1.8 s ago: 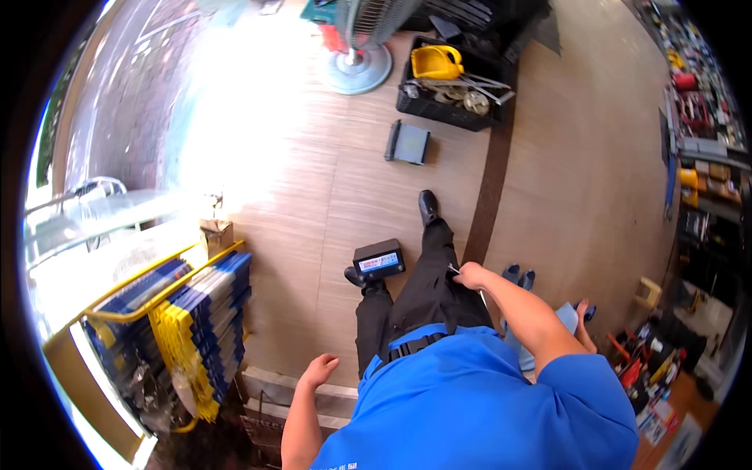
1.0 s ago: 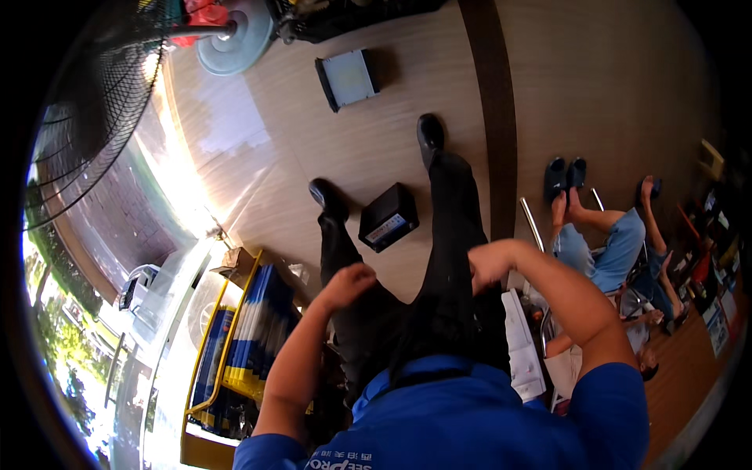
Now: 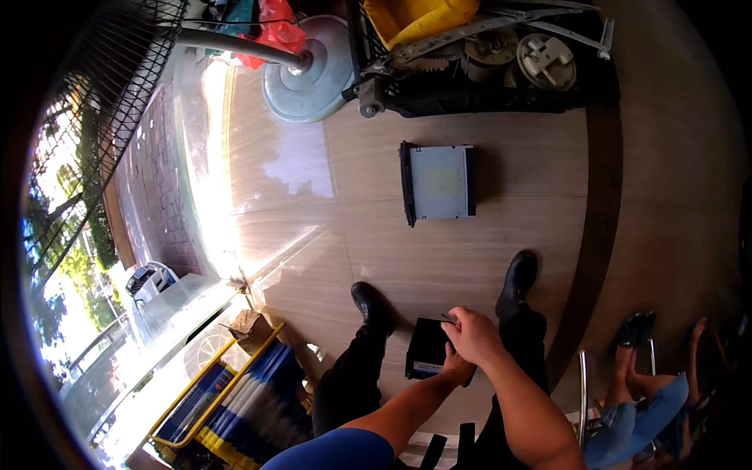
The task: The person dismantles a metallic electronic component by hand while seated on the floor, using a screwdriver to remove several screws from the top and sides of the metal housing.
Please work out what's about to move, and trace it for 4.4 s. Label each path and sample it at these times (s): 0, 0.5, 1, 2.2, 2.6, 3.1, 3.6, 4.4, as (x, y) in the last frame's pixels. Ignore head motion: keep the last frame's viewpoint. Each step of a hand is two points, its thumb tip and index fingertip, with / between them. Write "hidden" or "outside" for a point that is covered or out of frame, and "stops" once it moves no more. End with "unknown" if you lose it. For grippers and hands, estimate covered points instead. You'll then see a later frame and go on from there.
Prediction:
small green-handled screwdriver: (450, 320) (451, 361) hidden (498, 248) (572, 236) (599, 324) (550, 264) (582, 386)
black car battery: (432, 350) (451, 355) stops
left hand: (478, 356)/(476, 336) (308, 336)/(302, 320) unknown
right hand: (446, 324)/(454, 313) (450, 367)/(461, 362) (476, 379)/(481, 377) (494, 263)/(494, 253) (555, 251)/(555, 231) (575, 322)/(578, 305) (557, 287)/(554, 268) (570, 388)/(580, 387)

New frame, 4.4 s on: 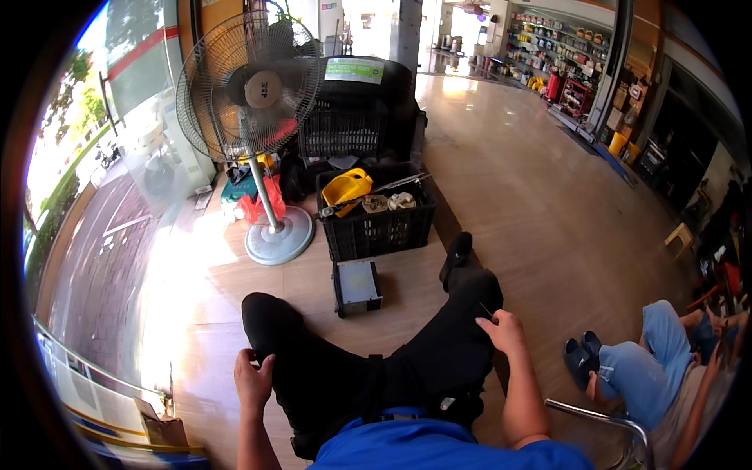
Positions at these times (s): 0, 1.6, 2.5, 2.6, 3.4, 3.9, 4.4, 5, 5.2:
silver car stereo unit: (357, 287) (359, 285) (375, 321) (374, 321) (379, 305) stops
small green-handled screwdriver: (489, 314) (371, 271) (361, 367) (359, 358) (414, 286) (409, 286) (420, 272) (410, 282) (405, 285)
left hand: (270, 359)/(257, 355) (309, 257)/(308, 244) (322, 255)/(321, 243) (323, 256)/(321, 243) (336, 269)/(335, 259) (338, 265)/(339, 252) (318, 250)/(312, 244) (355, 247)/(360, 227) (355, 272)/(359, 259)
right hand: (480, 319)/(494, 324) (378, 272)/(375, 269) (367, 361)/(370, 361) (367, 355)/(368, 355) (422, 288)/(420, 289) (414, 283)/(414, 284) (424, 272)/(422, 271) (414, 279)/(415, 279) (408, 282)/(410, 281)

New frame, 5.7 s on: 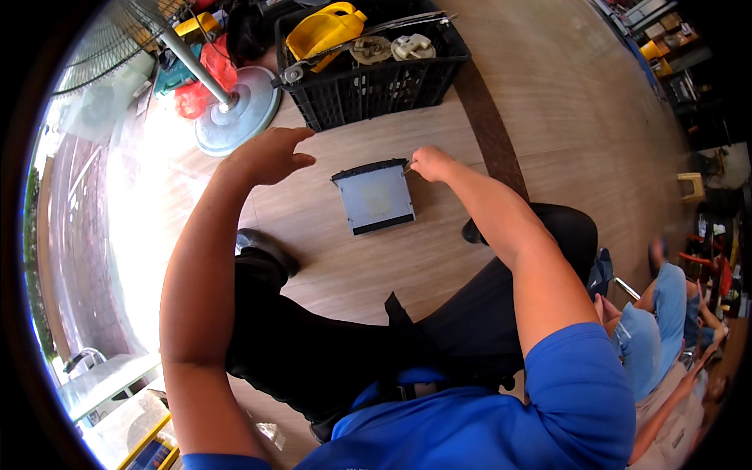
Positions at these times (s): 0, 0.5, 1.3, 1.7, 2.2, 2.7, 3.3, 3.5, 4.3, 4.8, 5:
left hand: (310, 160)/(310, 132) (306, 159)/(305, 132) (305, 155)/(304, 129) (304, 161)/(302, 134) (308, 172)/(306, 146) (310, 175)/(307, 153) (325, 164)/(317, 151) (320, 155)/(310, 149) stops

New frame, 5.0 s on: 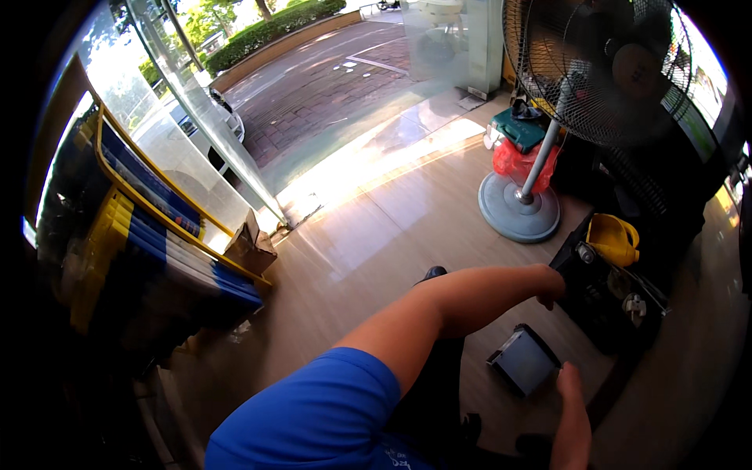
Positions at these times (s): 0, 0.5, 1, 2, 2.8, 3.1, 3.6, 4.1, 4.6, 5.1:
left hand: (547, 311)/(546, 299) (542, 314)/(545, 298) (544, 303)/(554, 287) stops

